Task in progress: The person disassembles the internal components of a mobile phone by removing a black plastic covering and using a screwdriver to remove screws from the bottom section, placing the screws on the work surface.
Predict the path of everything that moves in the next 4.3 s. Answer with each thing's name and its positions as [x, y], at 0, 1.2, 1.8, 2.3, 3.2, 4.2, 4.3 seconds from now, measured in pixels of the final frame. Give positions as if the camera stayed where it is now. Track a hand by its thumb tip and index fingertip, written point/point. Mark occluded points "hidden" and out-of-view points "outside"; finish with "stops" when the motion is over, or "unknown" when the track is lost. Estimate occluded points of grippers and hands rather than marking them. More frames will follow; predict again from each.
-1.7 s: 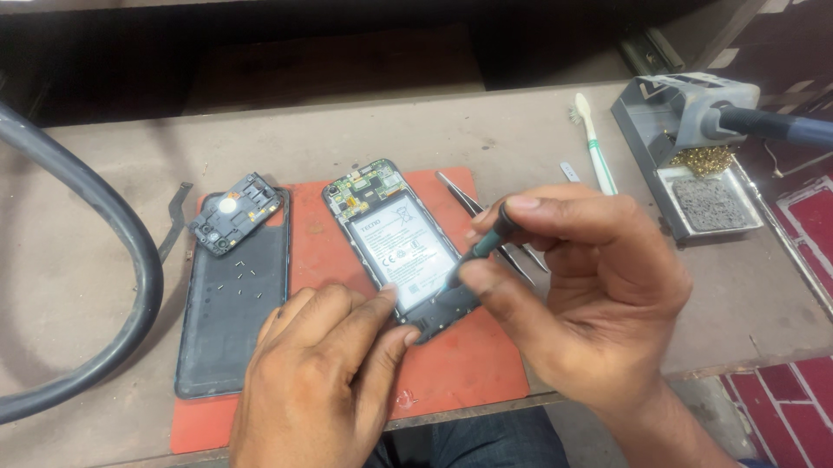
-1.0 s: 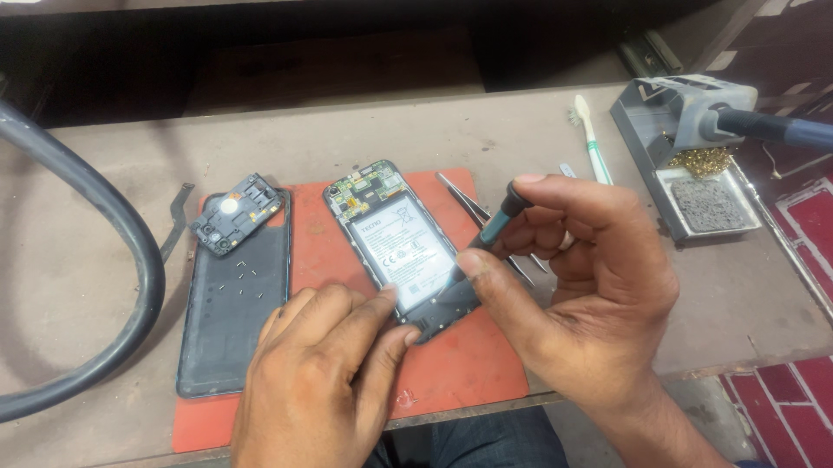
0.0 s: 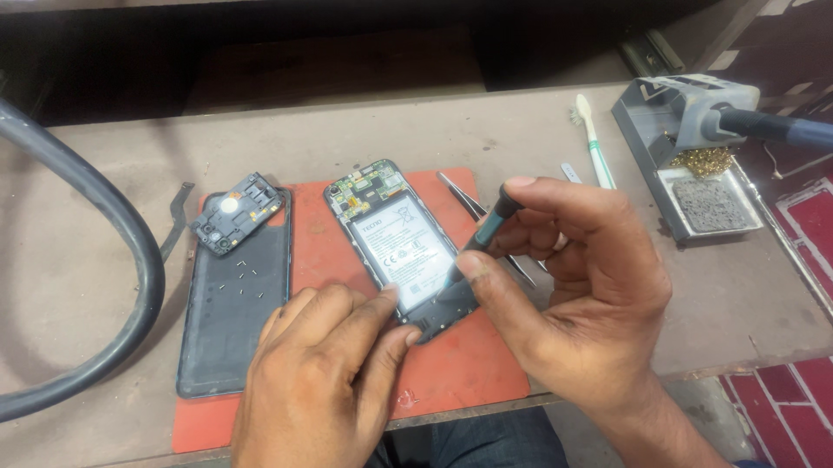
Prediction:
black and teal screwdriver: [478, 242] [474, 241] [474, 245] [477, 246] [451, 266] [443, 272] [442, 271]
left hand: [409, 333]/[392, 296] [398, 331]/[393, 291] [388, 331]/[392, 292] [376, 326]/[389, 289] stops
right hand: [474, 260]/[518, 197] [475, 255]/[512, 183] [469, 268]/[512, 197] [471, 263]/[516, 187] [448, 291]/[488, 212] [436, 302]/[473, 228] [438, 305]/[472, 234]

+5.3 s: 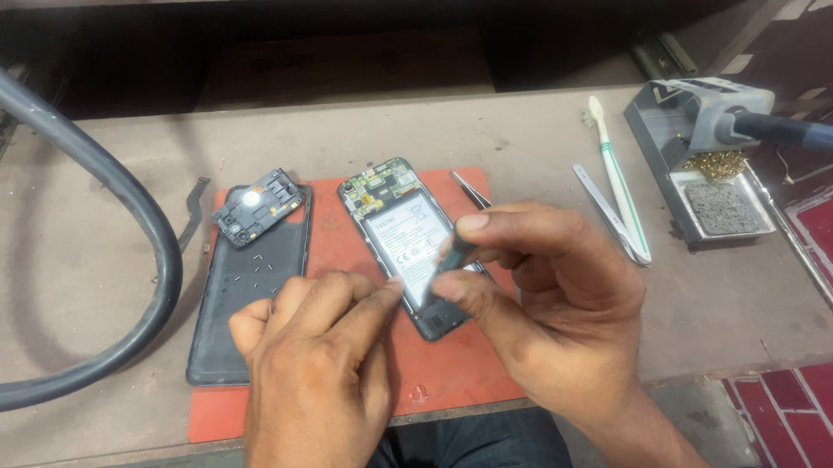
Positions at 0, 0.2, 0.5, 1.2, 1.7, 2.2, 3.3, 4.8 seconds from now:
black and teal screwdriver: [446, 265] [443, 268] [458, 261] [448, 264] [453, 258] [449, 265] [452, 268] [462, 259]
right hand: [448, 288]/[472, 227] [454, 277]/[469, 223] [457, 277]/[489, 228] [448, 281]/[473, 236] [448, 278]/[479, 229] [445, 286]/[478, 228] [449, 289]/[485, 233] [450, 281]/[490, 211]

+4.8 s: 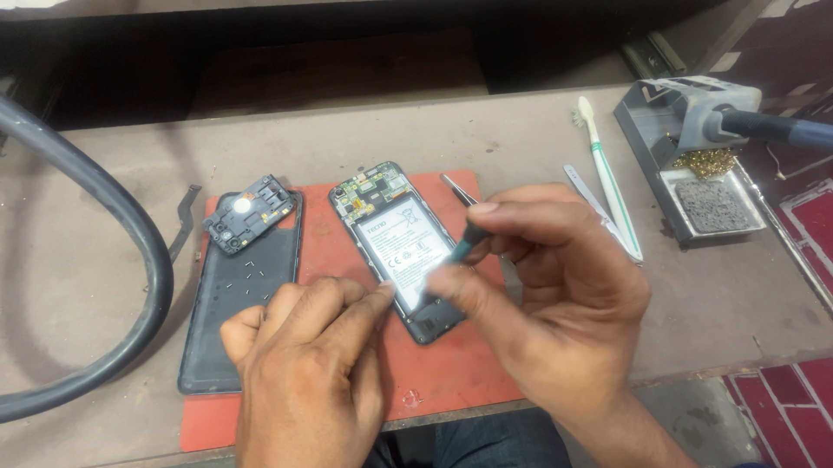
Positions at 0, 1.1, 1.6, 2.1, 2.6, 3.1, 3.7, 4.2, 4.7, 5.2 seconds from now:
black and teal screwdriver: [453, 260] [451, 266] [450, 266] [428, 279] [430, 276] [446, 275] [455, 272] [548, 240] [543, 233] [529, 234]
dark pointed metal tweezers: [467, 199] [467, 199] [467, 199] [467, 199] [467, 199] [467, 199] [467, 199] [467, 199] [467, 199] [489, 222]
right hand: [442, 282]/[480, 212] [446, 270]/[488, 205] [452, 270]/[489, 207] [445, 282]/[462, 230] [443, 294]/[462, 235] [448, 280]/[472, 226] [468, 266]/[499, 212] [583, 242]/[619, 236] [555, 260]/[579, 259] [504, 252]/[505, 192]

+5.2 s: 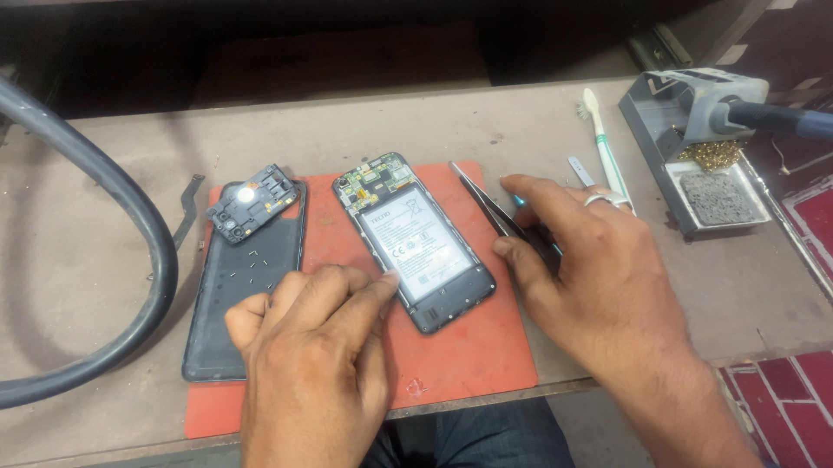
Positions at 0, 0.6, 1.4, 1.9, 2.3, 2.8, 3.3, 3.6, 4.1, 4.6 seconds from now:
dark pointed metal tweezers: [496, 214] [579, 252] [546, 281] [552, 279] [568, 289] [569, 296] [581, 278] [579, 279] [571, 280] [563, 276]
left hand: [370, 329]/[393, 287] [375, 322]/[396, 286] [374, 325]/[395, 286] [378, 321]/[393, 285] [413, 317]/[406, 283] [446, 311]/[445, 296] [318, 300]/[335, 263] [253, 287]/[267, 269] [262, 288]/[269, 272] [265, 292]/[270, 276]
right hand: [510, 245]/[512, 185] [534, 277]/[549, 240] [517, 297]/[520, 275] [522, 294]/[528, 272] [534, 298]/[550, 280] [533, 304]/[551, 285] [547, 290]/[566, 264] [542, 290]/[564, 265] [543, 296]/[561, 270] [541, 296]/[552, 268]

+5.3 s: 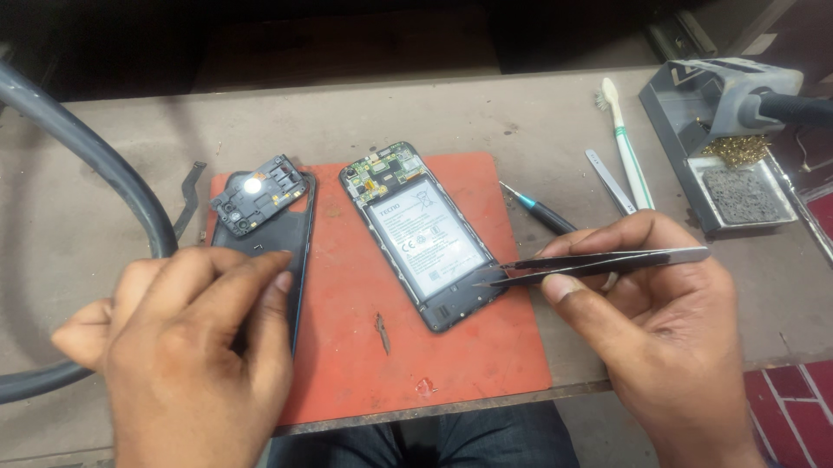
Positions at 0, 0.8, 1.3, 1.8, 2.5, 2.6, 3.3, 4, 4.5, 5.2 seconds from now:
dark pointed metal tweezers: [594, 264] [537, 319] [543, 312] [580, 317] [589, 312] [589, 306] [582, 284] [605, 294] [630, 275] [623, 273]
left hand: [272, 291]/[277, 269] [388, 307]/[395, 290] [394, 309]/[401, 287] [436, 290]/[445, 269] [386, 268]/[380, 266] [339, 262]/[327, 263] [263, 281]/[264, 276] [347, 265]/[343, 255] [446, 290]/[456, 266] [440, 303]/[452, 278]
right hand: [561, 282]/[579, 255] [494, 329]/[507, 318] [505, 320]/[516, 308] [544, 310]/[566, 299] [551, 308]/[577, 292] [552, 305]/[577, 293] [536, 290]/[565, 262] [556, 297]/[580, 273] [586, 285]/[605, 260] [578, 290]/[594, 263]

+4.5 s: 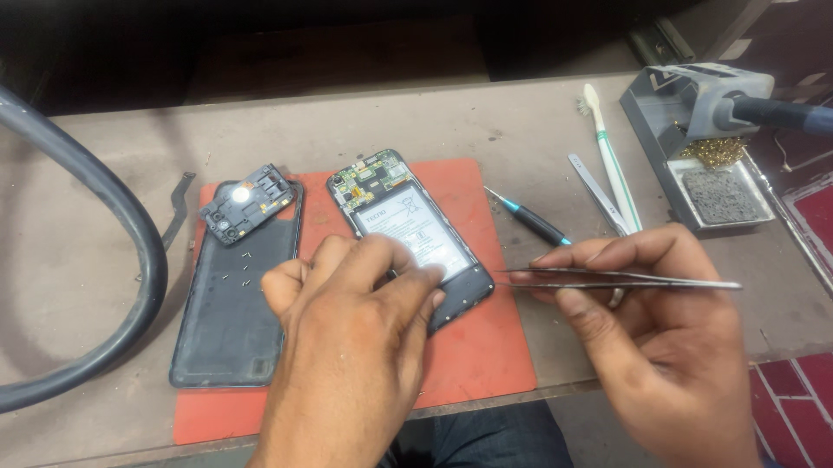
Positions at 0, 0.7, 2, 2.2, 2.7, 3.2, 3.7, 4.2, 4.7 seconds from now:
dark pointed metal tweezers: [616, 279] [609, 277] [607, 278] [608, 278] [608, 279] [606, 279] [607, 279] [610, 281] [676, 262]
right hand: [574, 290]/[592, 265] [567, 295]/[581, 268] [565, 293]/[579, 272] [564, 292]/[582, 271] [567, 293]/[581, 270] [565, 292]/[580, 272] [564, 292]/[582, 271] [566, 293]/[584, 272] [610, 277]/[621, 245]

